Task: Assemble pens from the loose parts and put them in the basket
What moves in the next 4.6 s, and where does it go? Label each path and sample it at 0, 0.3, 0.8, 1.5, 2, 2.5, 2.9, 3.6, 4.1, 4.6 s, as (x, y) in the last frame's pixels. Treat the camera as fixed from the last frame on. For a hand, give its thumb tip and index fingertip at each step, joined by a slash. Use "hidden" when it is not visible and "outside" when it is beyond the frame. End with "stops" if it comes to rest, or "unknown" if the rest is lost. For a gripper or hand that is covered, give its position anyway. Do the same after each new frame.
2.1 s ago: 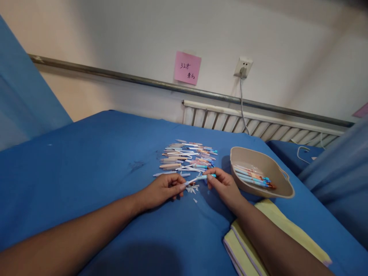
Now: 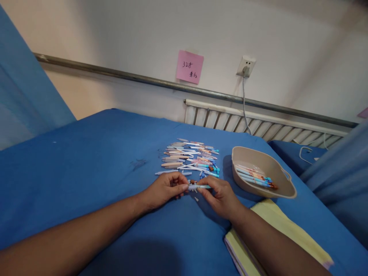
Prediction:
light blue pen barrel: (190, 187) (191, 190) (176, 167) (178, 171) (181, 168) (181, 169) (182, 170) (183, 171) (187, 177) (190, 181)
teal pen top section: (203, 187) (203, 188) (182, 154) (186, 162) (187, 162) (188, 163) (188, 163) (190, 165) (195, 173) (197, 179)
small white pen plunger: hidden hidden hidden hidden hidden (200, 185) (199, 187) (201, 182) (205, 174) (207, 170)
left hand: (191, 187)/(187, 187) (191, 193)/(193, 190) (178, 167)/(179, 166) (180, 167)/(182, 175) (181, 167)/(183, 174) (181, 168)/(183, 176) (181, 168)/(182, 176) (183, 170)/(183, 179) (187, 178)/(183, 184) (189, 183)/(186, 189)
right hand: (201, 190)/(196, 188) (198, 194)/(195, 184) (214, 170)/(213, 168) (208, 184)/(207, 181) (203, 189)/(196, 184) (205, 187)/(203, 187) (202, 188)/(200, 188) (204, 184)/(202, 184) (206, 176)/(207, 178) (208, 175)/(207, 170)

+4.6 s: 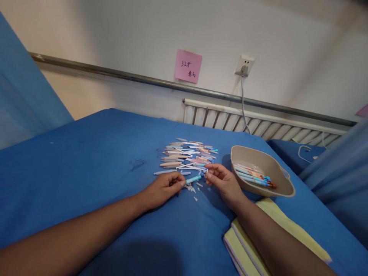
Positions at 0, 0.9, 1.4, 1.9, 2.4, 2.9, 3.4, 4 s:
right hand: (207, 174)/(206, 170) (206, 176)/(207, 178) (207, 178)/(207, 182) (208, 179)/(208, 184) (207, 179)/(206, 182) stops

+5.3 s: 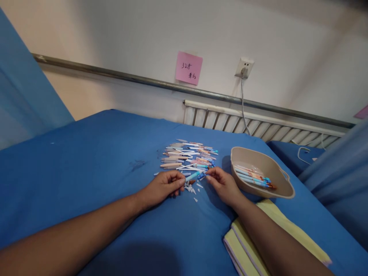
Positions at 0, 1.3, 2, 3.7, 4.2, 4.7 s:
left hand: (187, 182)/(185, 185) (187, 186)/(186, 190) (190, 186)/(191, 188) (249, 171)/(249, 170) (251, 171)/(250, 169) (246, 159)/(246, 158)
right hand: (207, 177)/(206, 175) (207, 177)/(204, 176) (220, 164)/(203, 171) (201, 176)/(193, 166) unknown

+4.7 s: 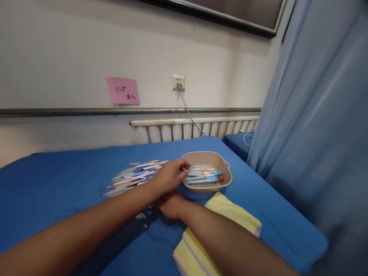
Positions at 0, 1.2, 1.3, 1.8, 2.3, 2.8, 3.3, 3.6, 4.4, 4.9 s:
lavender pen barrel: (125, 213) (125, 213) (124, 214) (119, 222) (86, 206) (91, 212) (96, 217) (95, 215) (99, 214) (102, 215)
white pen refill: hidden hidden hidden hidden (136, 203) (139, 207) (144, 202) (143, 207) (141, 209) (138, 211)
left hand: (188, 171)/(190, 169) (117, 222)/(125, 216) (120, 223)/(126, 217) (119, 224)/(123, 221) (96, 208)/(96, 204) (101, 213)/(107, 207) (100, 223)/(106, 219) (100, 220)/(109, 214) (104, 220)/(110, 216) (106, 221)/(111, 220)
right hand: (152, 199)/(149, 202) (156, 199)/(158, 204) (156, 200)/(158, 204) (156, 204)/(154, 204) (143, 208)/(142, 206) (146, 211)/(146, 208) (153, 199)/(151, 201) (154, 201)/(152, 204) (150, 203)/(149, 206) (147, 205)/(146, 208)

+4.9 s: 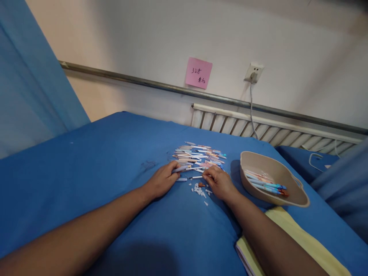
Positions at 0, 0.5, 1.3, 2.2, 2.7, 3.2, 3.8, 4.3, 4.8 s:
white pen refill: (197, 178) (197, 175) (200, 173) (199, 174) (198, 176) (199, 174) stops

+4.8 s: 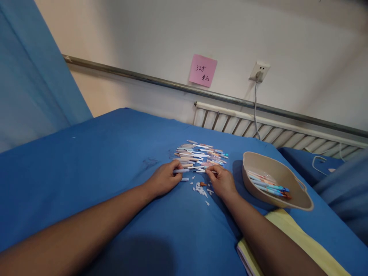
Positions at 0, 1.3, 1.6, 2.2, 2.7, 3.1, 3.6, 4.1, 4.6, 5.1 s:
lavender pen barrel: (182, 171) (179, 166) (180, 166) (178, 165) (179, 169) (182, 174) (171, 162) (181, 167) (189, 180) (185, 177)
white pen refill: (201, 170) (195, 172) (193, 173) (191, 171) (192, 175) (192, 180) (192, 174) (194, 174) stops
left hand: (180, 175)/(182, 175) (177, 173)/(179, 172) (177, 173)/(180, 172) (177, 171)/(184, 167) (184, 173)/(185, 174) (187, 176)/(188, 174) (175, 155)/(182, 161) (184, 170)/(189, 167) (190, 184)/(196, 181) (186, 181)/(185, 186)
right hand: (208, 170)/(206, 173) (200, 174)/(198, 175) (199, 175)/(197, 176) (196, 173)/(194, 175) (199, 176)/(195, 178) (196, 181)/(193, 182) (202, 174)/(200, 176) (207, 170)/(203, 172) (199, 178)/(194, 173) (203, 173)/(201, 175)

